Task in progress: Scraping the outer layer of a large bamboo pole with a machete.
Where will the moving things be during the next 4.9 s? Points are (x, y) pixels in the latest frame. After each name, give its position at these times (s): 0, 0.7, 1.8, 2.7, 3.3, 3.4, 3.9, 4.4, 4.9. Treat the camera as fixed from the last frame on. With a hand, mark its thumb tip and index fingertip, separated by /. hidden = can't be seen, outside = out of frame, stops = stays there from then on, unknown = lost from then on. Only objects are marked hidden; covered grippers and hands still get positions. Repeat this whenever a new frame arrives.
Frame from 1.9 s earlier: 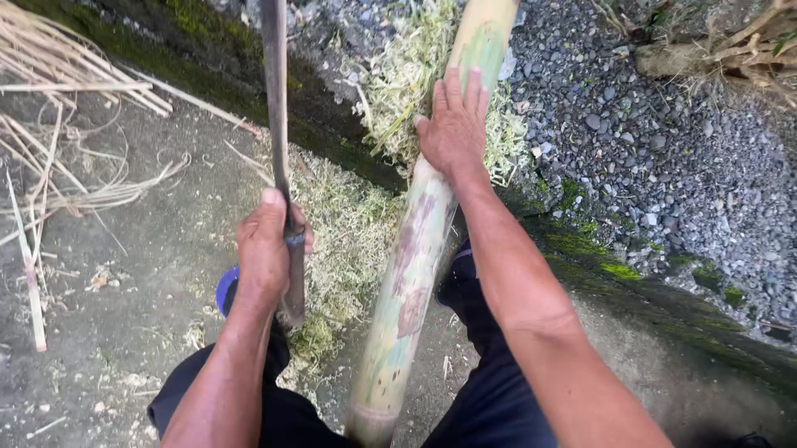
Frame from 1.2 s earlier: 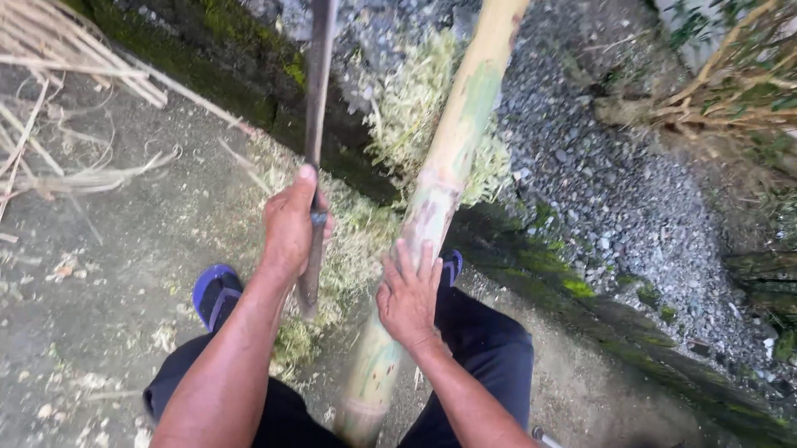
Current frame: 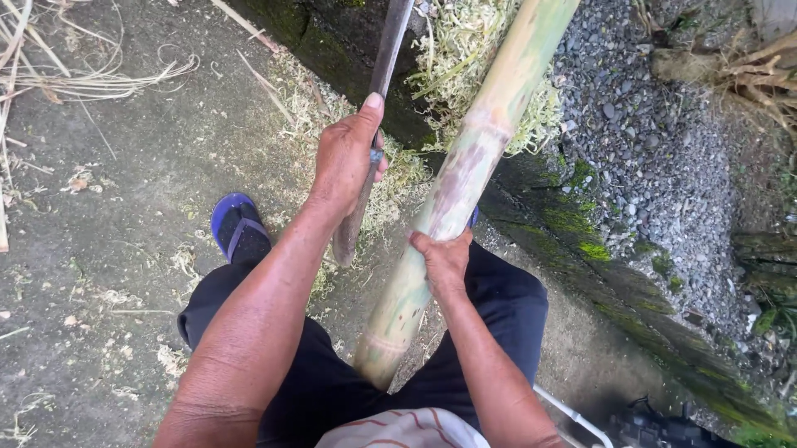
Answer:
machete with wooden handle: (380, 77) (362, 66) (425, 123) (432, 99) (445, 73) (448, 65) (398, 172) (366, 247) (370, 233)
large bamboo pole: (461, 184) (430, 184) (395, 188) stops
left hand: (376, 97)/(377, 143) (360, 87)/(365, 125) (403, 130)/(366, 132) (435, 80)/(379, 71) (423, 67)/(373, 67) (432, 57)/(390, 52) (387, 175)/(344, 168) (308, 276)/(308, 244) (312, 215)/(301, 218)
right hand: (411, 234)/(452, 218) (386, 246)/(419, 221) (505, 154)/(523, 126) (501, 156)/(518, 145) (514, 120)/(529, 109) (516, 109)/(531, 94) (465, 208)/(482, 195) (446, 251)/(458, 244) (451, 258)/(459, 234)

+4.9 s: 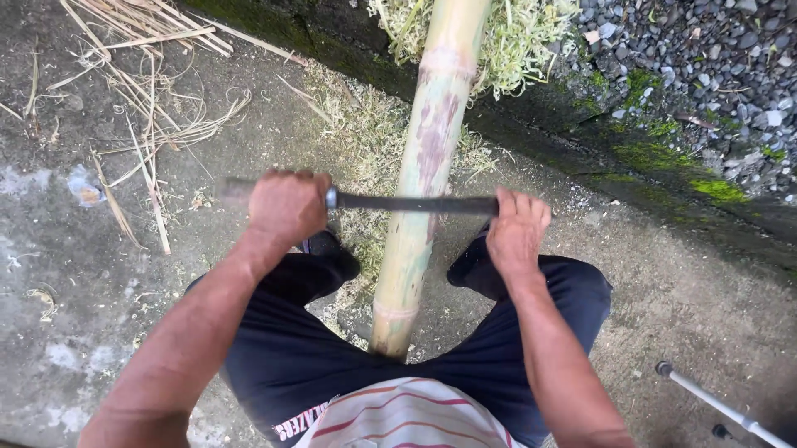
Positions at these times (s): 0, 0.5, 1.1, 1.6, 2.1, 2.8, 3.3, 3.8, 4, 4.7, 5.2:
machete with wooden handle: (386, 203) (386, 196) (406, 95) (408, 65) (392, 177) (418, 43) (428, 49) (425, 104) (410, 194) (423, 194) (444, 130)
left hand: (319, 195)/(312, 199) (308, 187)/(310, 191) (376, 106)/(347, 114) (394, 77)/(364, 83) (377, 183)/(342, 189) (414, 47)/(376, 45) (413, 67)/(369, 72) (412, 104)/(368, 121) (401, 184)/(366, 190) (428, 180)/(391, 185) (441, 125)/(422, 140)
right hand: (498, 216)/(499, 188) (498, 211)/(501, 178) (512, 93)/(520, 89) (496, 74)/(521, 66) (471, 185)/(490, 178) (500, 75)/(521, 74) (513, 70)/(534, 70) (504, 112)/(520, 116) (484, 203)/(499, 195) (495, 200)/(504, 193) (490, 154)/(499, 149)

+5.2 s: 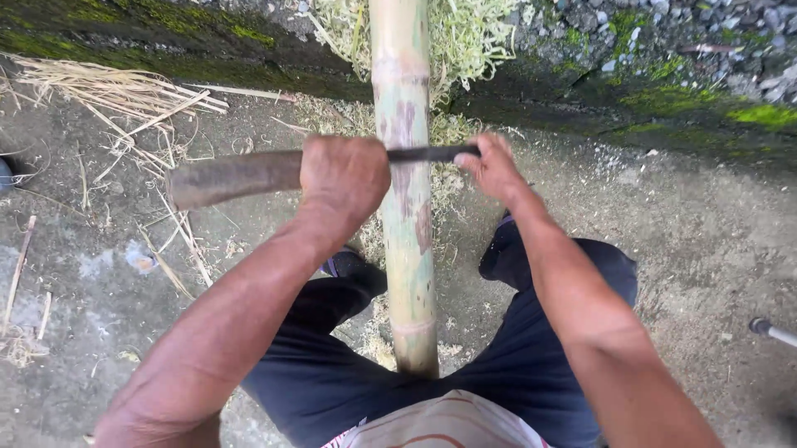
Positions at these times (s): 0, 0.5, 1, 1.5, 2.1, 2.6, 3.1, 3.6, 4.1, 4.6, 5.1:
machete with wooden handle: (394, 156) (366, 196) (375, 225) (362, 130) (379, 255) (366, 148) (364, 130) (357, 83) (370, 178) (358, 151) (327, 179)
left hand: (376, 160)/(363, 179) (347, 206)/(334, 211) (363, 233)/(341, 243) (348, 139)/(324, 159) (367, 265)/(346, 265) (353, 155)/(329, 174) (343, 131)/(319, 153) (334, 102)/(321, 115) (346, 189)/(333, 203) (343, 163)/(326, 183) (309, 217)/(301, 233)
right hand: (455, 162)/(464, 153) (451, 191)/(472, 185) (462, 212)/(482, 193) (441, 122)/(463, 107) (455, 255)/(474, 232) (444, 140)/(473, 115) (443, 127)/(470, 102) (424, 74)/(451, 58) (422, 174)/(449, 148) (427, 141)/(459, 119) (423, 154)/(453, 105)

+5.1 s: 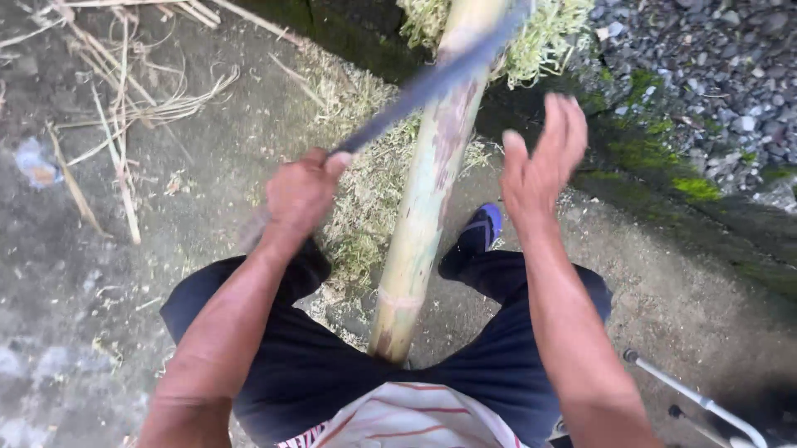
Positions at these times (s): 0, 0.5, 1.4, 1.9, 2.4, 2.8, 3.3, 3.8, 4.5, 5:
machete with wooden handle: (380, 124) (293, 78) (350, 76) (403, 92) (427, 92) (360, 58) (358, 32) (395, 31) (439, 69) (454, 73)
large bamboo pole: (436, 162) (436, 162) (436, 162) (436, 162) (436, 162) (436, 162) (473, 110) (466, 128) (451, 148) (451, 148)
left hand: (348, 158)/(327, 173) (295, 103)/(303, 138) (351, 105)/(349, 142) (386, 129)/(388, 158) (409, 142)/(398, 166) (372, 100)/(373, 126) (374, 82)/(374, 97) (398, 89)/(392, 109) (398, 106)/(379, 126) (420, 85)/(381, 96)
right hand: (503, 133)/(550, 96) (421, 261)/(438, 218) (470, 238)/(471, 242) (408, 137)/(414, 119) outside (468, 172)/(502, 163) (423, 212)/(457, 180) (431, 227)/(439, 204) (542, 115)/(562, 85) (543, 88)/(570, 67)

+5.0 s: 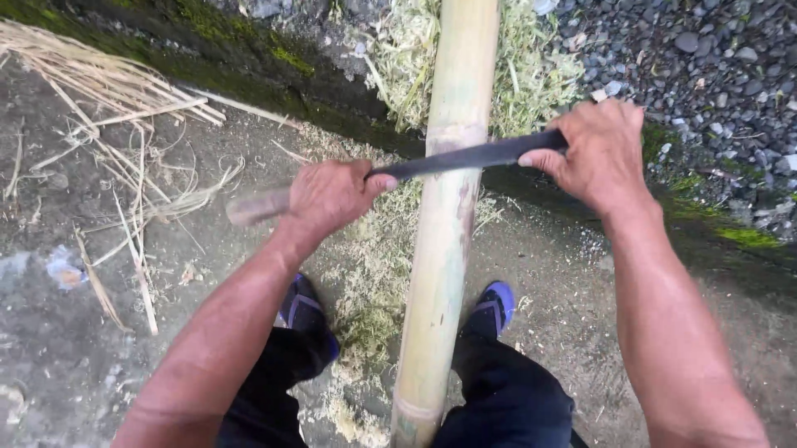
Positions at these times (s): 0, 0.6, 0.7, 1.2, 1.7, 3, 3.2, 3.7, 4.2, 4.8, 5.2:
machete with wooden handle: (430, 164) (422, 240) (423, 285) (425, 186) (419, 214) (444, 117) (445, 128) (445, 135) (456, 131) (448, 250) (435, 227)
left hand: (394, 183)/(362, 192) (402, 256)/(364, 253) (402, 296)/(368, 292) (395, 198)/(362, 209) (393, 220)/(361, 223) (442, 125)/(392, 126) (443, 135)/(395, 142) (439, 142)/(388, 154) (456, 141)/(413, 148) (456, 265)/(418, 274) (429, 240)/(389, 243)
right hand: (524, 169)/(551, 142) (511, 253)/(547, 232) (509, 296)/(540, 272) (513, 199)/(546, 179) (506, 218)/(541, 196) (526, 156)/(554, 131) (528, 156)/(558, 128) (523, 162)/(550, 138) (527, 158)/(547, 135) (520, 264)/(538, 243) (517, 234)/(533, 219)

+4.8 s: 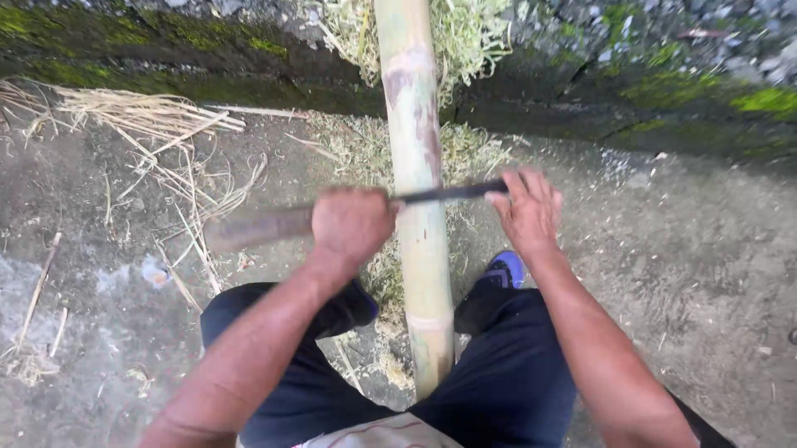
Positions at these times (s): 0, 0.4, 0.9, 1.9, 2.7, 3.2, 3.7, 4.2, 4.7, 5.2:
machete with wooden handle: (405, 199) (389, 180) (380, 139) (381, 162) (374, 175) (386, 82) (390, 248) (376, 109) (385, 253) (383, 290)
left hand: (404, 206)/(374, 223) (378, 191)/(349, 203) (372, 148)/(350, 153) (368, 168)/(338, 187) (359, 173)/(324, 186) (377, 89)/(341, 99) (378, 256)/(352, 262) (362, 117)/(342, 116) (371, 262)/(350, 274) (368, 302)/(348, 303)
right hand: (486, 202)/(501, 178) (472, 171)/(490, 155) (467, 131)/(488, 108) (465, 157)/(491, 143) (462, 170)/(483, 161) (470, 100)/(489, 97) (476, 251)/(490, 236) (460, 101)/(484, 75) (451, 252)/(476, 234) (444, 286)/(464, 262)

